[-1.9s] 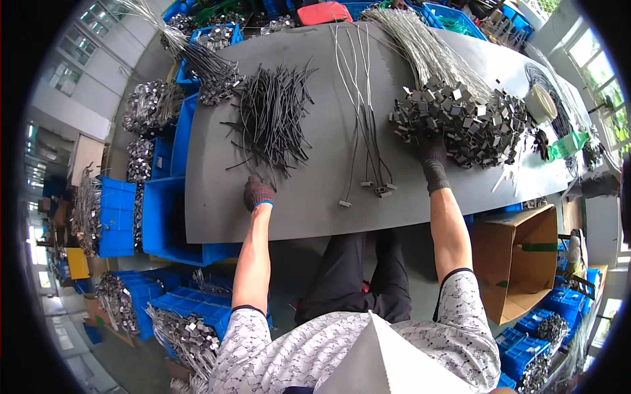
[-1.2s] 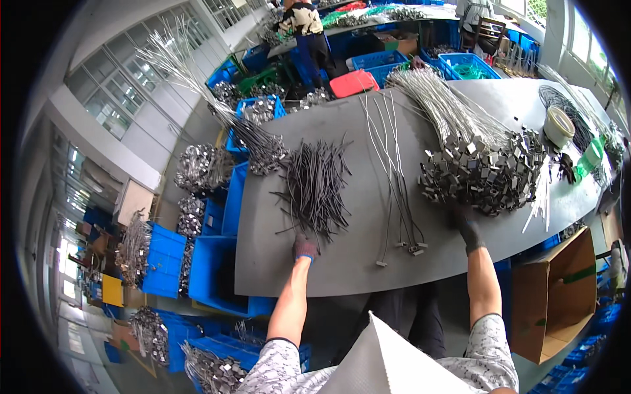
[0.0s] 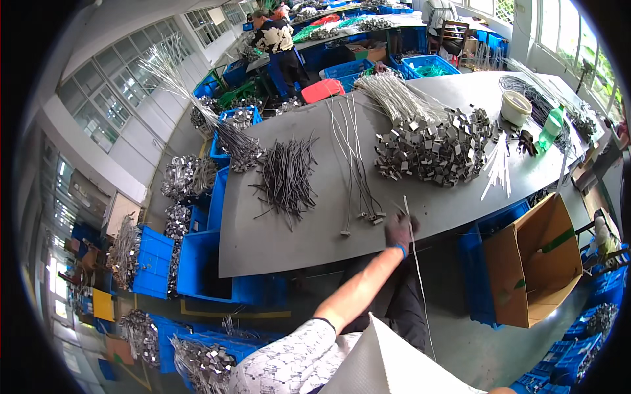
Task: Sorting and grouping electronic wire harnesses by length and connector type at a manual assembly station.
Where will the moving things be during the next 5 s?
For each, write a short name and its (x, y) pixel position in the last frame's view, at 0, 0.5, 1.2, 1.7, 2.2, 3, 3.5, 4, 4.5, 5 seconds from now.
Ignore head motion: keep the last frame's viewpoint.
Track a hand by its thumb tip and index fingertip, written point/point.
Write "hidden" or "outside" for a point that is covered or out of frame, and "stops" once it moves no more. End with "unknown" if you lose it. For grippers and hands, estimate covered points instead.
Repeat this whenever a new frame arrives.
silver wire with metal end block: (420, 281) (408, 268) (392, 274) (357, 172) (324, 165) (324, 165) (324, 165) hidden hidden hidden
black sleeve tube: (383, 195) (345, 162) (347, 191) (385, 200) (345, 191) (345, 191) (345, 191) hidden hidden hidden
silver wire with metal end block: hidden hidden hidden hidden hidden (439, 209) (422, 269) (418, 262) (411, 249) (375, 165)
black sleeve tube: hidden hidden hidden hidden hidden (293, 219) (388, 214) (341, 147) (391, 195) (384, 196)
left hand: (407, 215)/(409, 216) (372, 180)/(372, 179) (372, 221)/(376, 219) (410, 240)/(410, 243) (338, 212)/(333, 212) (309, 231)/(314, 235) (407, 241)/(406, 241) (384, 175)/(387, 179) (404, 238)/(404, 235) (403, 240)/(402, 240)
right hand: (432, 390)/(431, 387) (441, 377)/(441, 373) (448, 373)/(447, 369) (411, 262)/(416, 253) (397, 174)/(398, 180) (443, 279)/(444, 275) (438, 375)/(439, 374) (437, 382)/(437, 381) (439, 347)/(439, 347) (415, 246)/(410, 246)

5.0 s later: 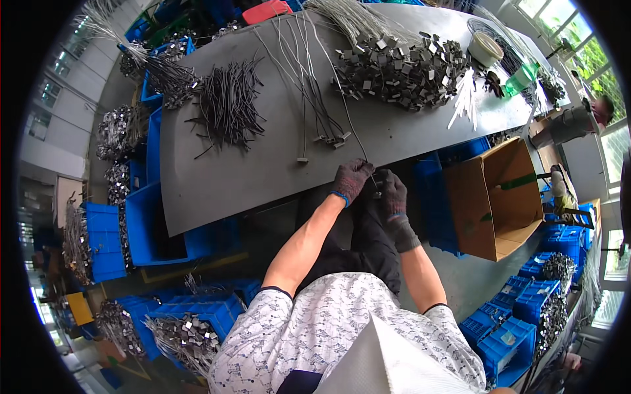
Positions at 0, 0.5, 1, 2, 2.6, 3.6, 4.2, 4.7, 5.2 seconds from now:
silver wire with metal end block: hidden hidden hidden (374, 126) (404, 205) (358, 126) (310, 85) hidden hidden
black sleeve tube: hidden hidden hidden (239, 141) (351, 134) (350, 114) (322, 116) hidden hidden
left hand: (372, 167)/(370, 167) (293, 130)/(291, 127) (228, 155)/(223, 158) (254, 160)/(253, 164) (376, 166)/(376, 167) (377, 160)/(375, 159) (295, 133)/(292, 135) (247, 144)/(242, 147) (312, 159)/(312, 159)
right hand: (386, 174)/(379, 174) (387, 100)/(392, 86) (370, 103)/(378, 91) (354, 195)/(355, 192) (412, 305)/(410, 301) (399, 241)/(399, 234) (357, 123)/(363, 117) (365, 107)/(364, 107) (418, 286)/(419, 287)

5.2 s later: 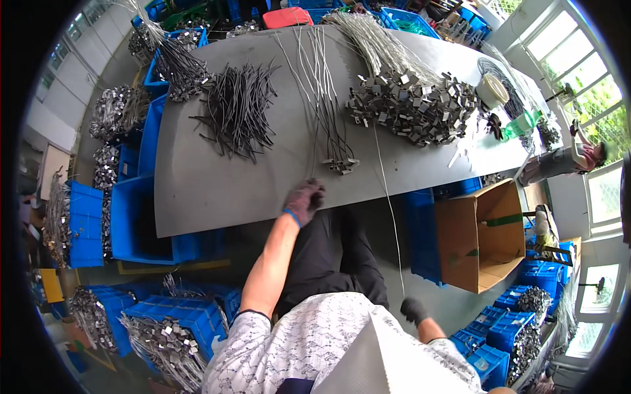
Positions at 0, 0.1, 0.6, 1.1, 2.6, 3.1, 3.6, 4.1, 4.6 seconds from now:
silver wire with metal end block: (390, 205) (392, 208) (377, 238) (370, 225) (323, 100) (323, 100) hidden hidden hidden
black sleeve tube: (314, 158) (321, 155) (358, 144) (331, 129) (330, 130) (330, 130) (330, 130) hidden hidden
silver wire with metal end block: hidden hidden hidden hidden hidden hidden (380, 157) (396, 221) (372, 211)
black sleeve tube: hidden hidden hidden hidden hidden hidden (230, 154) (352, 160) (323, 79)
left hand: (318, 182)/(318, 183) (353, 186)/(353, 187) (378, 161)/(379, 165) (357, 149)/(357, 152) (253, 155)/(240, 159) (248, 156)/(242, 159) (249, 168)/(253, 172) (376, 198)/(376, 199) (367, 122)/(370, 129)
right hand: (402, 311)/(404, 312) (398, 326)/(400, 328) (397, 343)/(396, 343) (402, 328)/(402, 329) (345, 141)/(353, 133) (364, 141)/(370, 143) (373, 228)/(371, 223) (396, 337)/(398, 332) (390, 337)/(389, 333)

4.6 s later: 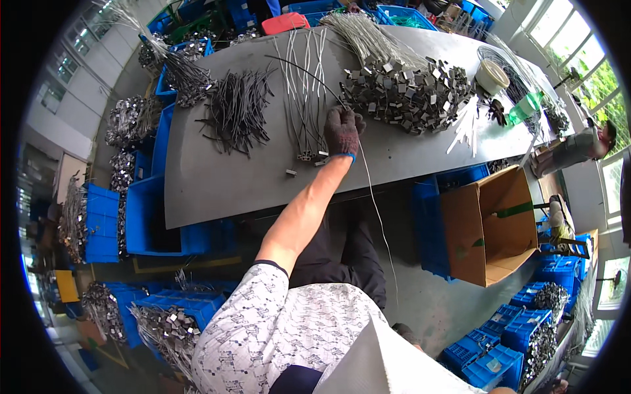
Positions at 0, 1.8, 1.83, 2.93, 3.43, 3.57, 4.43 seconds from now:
silver wire with metal end block: hidden hidden hidden (394, 226) (378, 238) (372, 225) (363, 220)
black sleeve tube: hidden (228, 136) (224, 142) (360, 164) (345, 129) (308, 88) (307, 101)
left hand: (352, 109)/(356, 116) (244, 155)/(239, 159) (242, 156)/(238, 160) (383, 187)/(382, 190) (371, 158)/(372, 159) (355, 127)/(357, 129) (328, 125)/(327, 125)
right hand: (393, 334)/(392, 330) (348, 120)/(351, 111) (347, 123)/(351, 113) (397, 332)/(394, 326) (413, 338)/(410, 334) (416, 332)/(413, 327) (420, 324)/(419, 319)

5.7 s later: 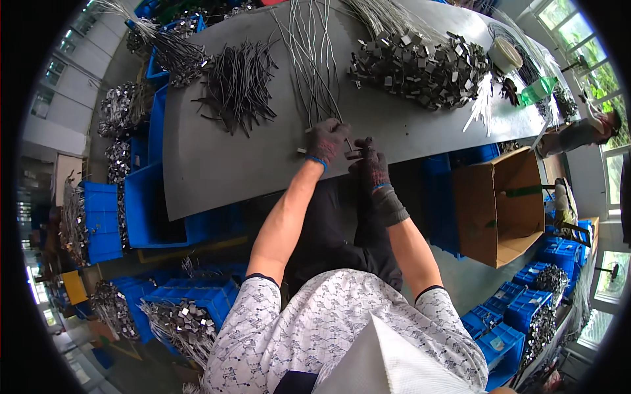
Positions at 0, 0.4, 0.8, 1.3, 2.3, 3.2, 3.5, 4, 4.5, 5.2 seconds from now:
silver wire with metal end block: hidden hidden hidden (403, 129) (390, 181) (365, 89) (333, 68) hidden hidden hidden
black sleeve tube: hidden hidden (226, 111) (252, 128) (327, 36) (373, 106) (351, 96) hidden hidden hidden
left hand: (351, 125)/(347, 132) (255, 126)/(244, 129) (252, 126)/(245, 130) (267, 142)/(268, 149) (378, 82)/(381, 88) (395, 155)/(393, 160) (370, 147)/(371, 148) (285, 110)/(276, 114) (263, 119)/(260, 123) (278, 136)/(279, 141)
right hand: (366, 149)/(364, 141) (367, 102)/(365, 100) (364, 95)/(366, 89) (416, 211)/(419, 206) (413, 307)/(412, 305) (404, 194)/(401, 187) (369, 149)/(375, 137) (404, 95)/(411, 85) (392, 85)/(396, 85) (395, 84)/(397, 92)

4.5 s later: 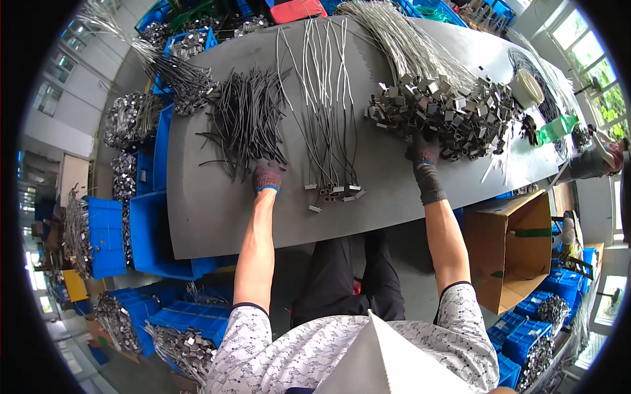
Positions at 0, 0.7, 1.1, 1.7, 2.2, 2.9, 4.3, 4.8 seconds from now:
silver wire with metal end block: hidden (405, 104) (442, 154) (420, 227) (395, 226) (396, 245) hidden hidden
black sleeve tube: hidden (278, 168) (280, 157) (346, 175) (327, 132) (343, 123) hidden hidden
left hand: (271, 163)/(267, 166) (286, 187)/(287, 191) (281, 182)/(285, 186) (370, 202)/(372, 201) (373, 161)/(374, 163) (377, 181)/(376, 187) (293, 137)/(288, 137) (291, 162)/(287, 163)
right hand: (409, 133)/(413, 131) (412, 131)/(413, 137) (424, 218)/(423, 212) (408, 350)/(408, 350) (417, 337)/(416, 336) (422, 344)/(422, 342) (401, 152)/(400, 140) (412, 181)/(411, 170)

